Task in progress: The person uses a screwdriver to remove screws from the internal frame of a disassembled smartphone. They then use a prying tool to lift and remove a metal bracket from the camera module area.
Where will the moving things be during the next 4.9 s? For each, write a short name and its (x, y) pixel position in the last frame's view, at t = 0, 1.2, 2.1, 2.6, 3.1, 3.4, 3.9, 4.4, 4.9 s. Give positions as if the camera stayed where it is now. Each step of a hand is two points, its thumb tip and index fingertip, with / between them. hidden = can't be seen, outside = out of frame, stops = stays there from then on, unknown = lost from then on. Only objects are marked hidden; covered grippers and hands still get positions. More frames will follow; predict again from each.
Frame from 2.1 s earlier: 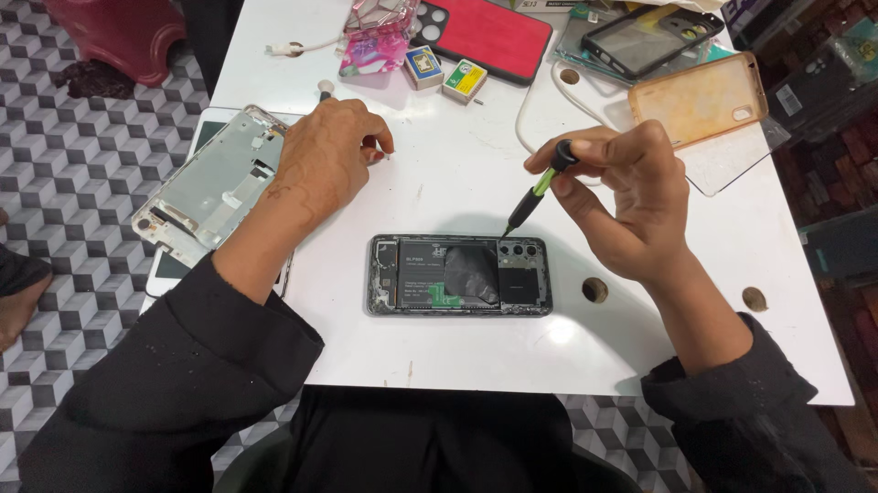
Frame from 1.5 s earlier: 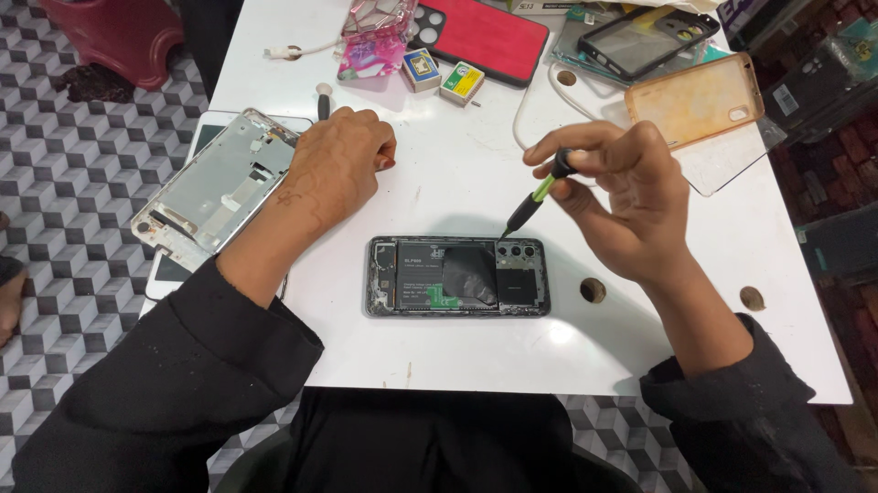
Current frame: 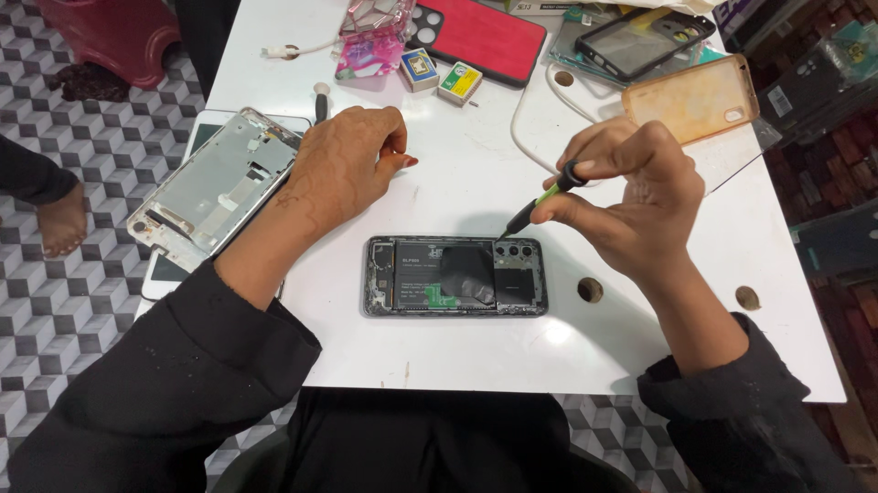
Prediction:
black and green screwdriver: (542, 201) (536, 187) (553, 207) (558, 202) (563, 198) (566, 232) (561, 238) (597, 162) (588, 133)
left hand: (411, 160)/(391, 151) (470, 277)/(460, 259) (480, 250)/(468, 226) (467, 266)/(462, 243) (457, 338)/(487, 270) (462, 344)/(491, 280) (459, 345)/(489, 280) (471, 332)/(507, 273) (469, 310)/(497, 264)
right hand: (532, 202)/(600, 172) (532, 186)/(583, 149) (497, 225)/(506, 200) (518, 238)/(481, 243) (531, 240)/(531, 228) (550, 291)/(541, 283) (551, 290)/(568, 279) (600, 134)/(570, 154) (580, 128)/(629, 94)

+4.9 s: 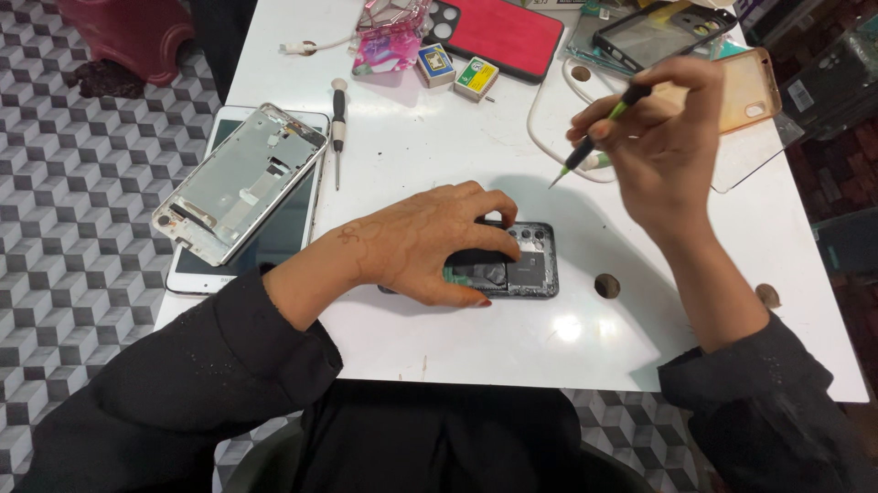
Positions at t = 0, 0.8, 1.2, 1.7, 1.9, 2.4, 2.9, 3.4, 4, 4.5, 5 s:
black and green screwdriver: (602, 129) (578, 169) (573, 174) (570, 173) (569, 175) (589, 183) (592, 190) (596, 188) (597, 188) (598, 188) (594, 195)
opened black smartphone: (468, 260) (474, 233) stops
left hand: (480, 306)/(509, 261) (477, 285)/(497, 236) (477, 284)/(498, 238) (479, 264)/(496, 237) (475, 288)/(495, 238) (477, 255)/(496, 235) (471, 278)/(495, 239) stops
right hand: (594, 125)/(645, 89) (566, 201)/(608, 114) (561, 206)/(596, 116) (560, 206)/(593, 117) (560, 206)/(592, 120) (592, 174)/(655, 137) (605, 175)/(668, 156) (604, 176)/(673, 156) (605, 172)/(672, 155) (604, 172)/(671, 154) (612, 182)/(642, 162)

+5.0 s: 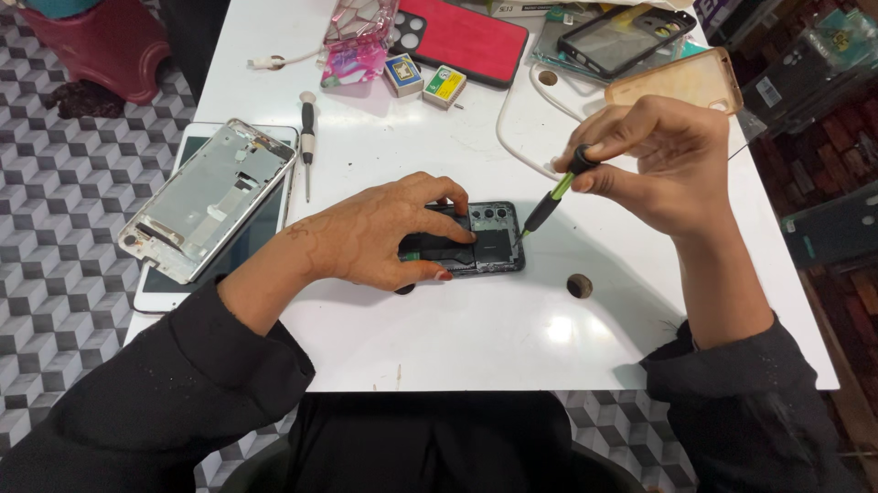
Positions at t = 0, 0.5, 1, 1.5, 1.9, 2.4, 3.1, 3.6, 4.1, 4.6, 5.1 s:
black and green screwdriver: (556, 194) (562, 203) (558, 197) (537, 188) (538, 191) (533, 186) (557, 212) (562, 216) (561, 211) (571, 208) (560, 194)
opened black smartphone: (439, 241) (440, 247) (431, 261) stops
left hand: (440, 284)/(463, 249) (442, 295)/(466, 252) (381, 145)/(385, 142) (362, 158)/(373, 147) (368, 158)/(373, 165) (355, 174)/(367, 154) (430, 210)/(431, 208) (446, 196)/(433, 203) (440, 212)/(428, 205) (437, 205)/(424, 196) (489, 143)/(471, 159)
right hand: (572, 182)/(599, 160) (576, 198)/(610, 176) (575, 191)/(603, 163) (541, 190)/(557, 136) (543, 191)/(562, 138) (537, 185)/(572, 143) (578, 200)/(640, 184) (582, 205)/(642, 185) (594, 195)/(624, 185) (606, 200)/(634, 176) (594, 176)/(627, 156)

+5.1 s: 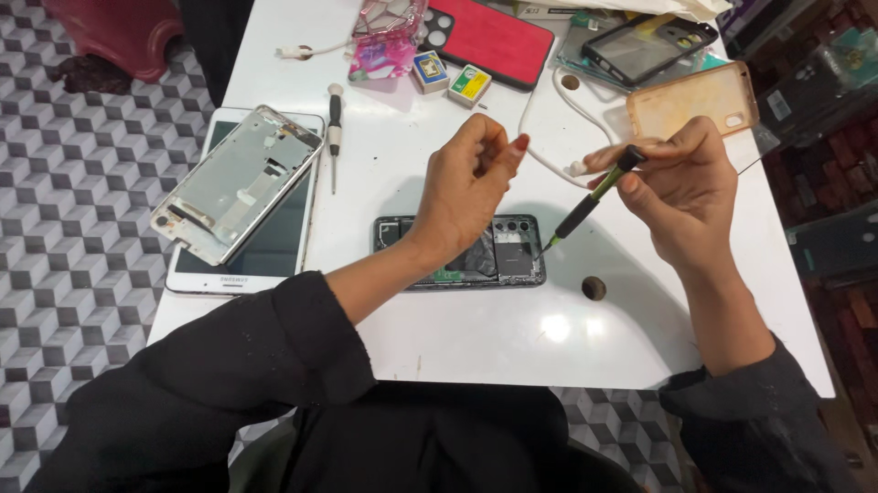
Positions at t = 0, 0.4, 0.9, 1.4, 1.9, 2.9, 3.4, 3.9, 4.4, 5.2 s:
black and green screwdriver: (591, 200) (588, 211) (595, 212) (621, 199) (634, 223) (610, 245) (600, 227) (578, 237) (549, 247) (533, 256)
left hand: (524, 146)/(504, 160) (549, 209)/(542, 206) (548, 205)/(540, 204) (558, 216)/(552, 212) (562, 239)/(552, 235) (556, 232)/(548, 230) (556, 230)/(547, 217) (499, 261)/(499, 217) (480, 258)/(502, 216) (476, 259)/(503, 217)
right hand: (627, 185)/(661, 167) (623, 198)/(657, 171) (606, 195)/(655, 172) (568, 220)/(596, 146) (568, 232)/(569, 214) (558, 230)/(561, 216) (564, 215)/(564, 205) (547, 254)/(538, 244) (533, 263)/(518, 243) (509, 263)/(499, 247)

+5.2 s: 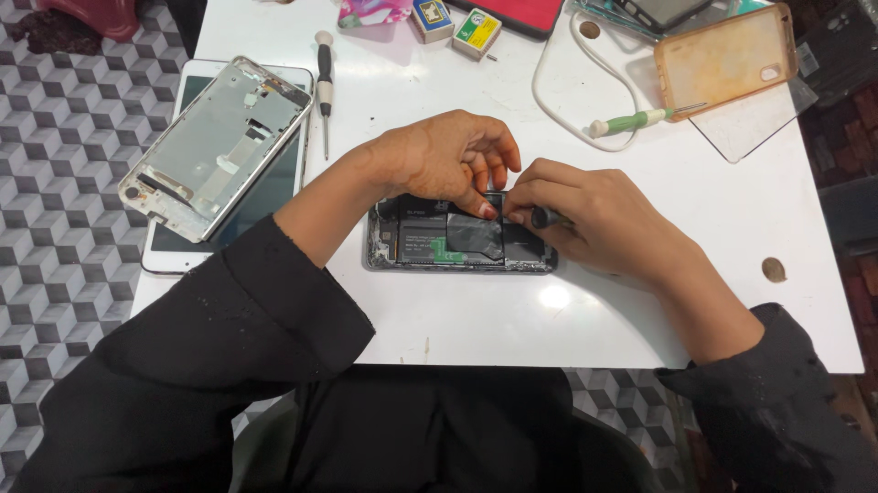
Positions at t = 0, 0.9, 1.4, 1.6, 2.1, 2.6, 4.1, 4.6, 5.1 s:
black and green screwdriver: (547, 218) (644, 201) (640, 133) (636, 121) (591, 147) (581, 153) (569, 188) (566, 194) (575, 185)
left hand: (484, 222)/(514, 176) (486, 227)/(513, 182) (489, 226)/(514, 179) (488, 224)/(514, 178) (488, 223)/(513, 179) (488, 225)/(515, 179) (477, 159)/(485, 150) (504, 219)/(485, 208) (498, 219)/(483, 216)
right hand: (521, 227)/(511, 209) (661, 183)/(613, 171) (592, 140)/(630, 101) (600, 141)/(739, 44) (561, 181)/(627, 89) (552, 184)/(614, 95) (546, 205)/(622, 159) (565, 201)/(617, 173) (551, 203)/(630, 162)

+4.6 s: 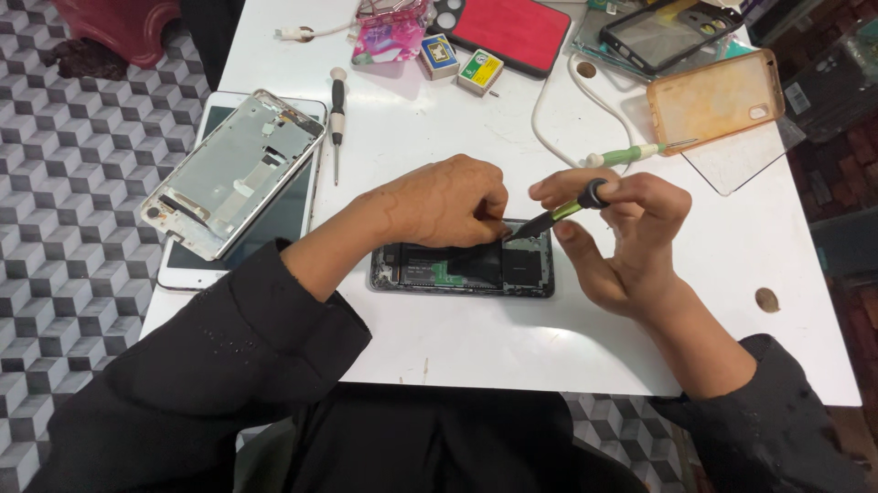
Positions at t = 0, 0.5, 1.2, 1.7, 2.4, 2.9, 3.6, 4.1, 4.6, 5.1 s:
black and green screwdriver: (557, 214) (566, 205) (569, 198) (571, 198) (608, 195) (589, 221) (592, 240) (604, 233) (590, 234) (599, 230)
left hand: (499, 235)/(481, 225) (493, 236)/(479, 232) (493, 240)/(474, 237) (490, 240)/(474, 238) (525, 229)/(494, 219) (559, 207)/(564, 201) (549, 227)/(545, 213) (534, 191)/(525, 176) (534, 224)/(522, 203) (547, 203)/(557, 189)
right hand: (557, 220)/(604, 196) (543, 222)/(616, 185) (540, 208)/(619, 167) (550, 210)/(623, 174) (589, 202)/(644, 188) (554, 214)/(581, 195) (590, 207)/(568, 199) (568, 202)/(571, 198) (568, 211)/(563, 197) (559, 191)/(569, 186)

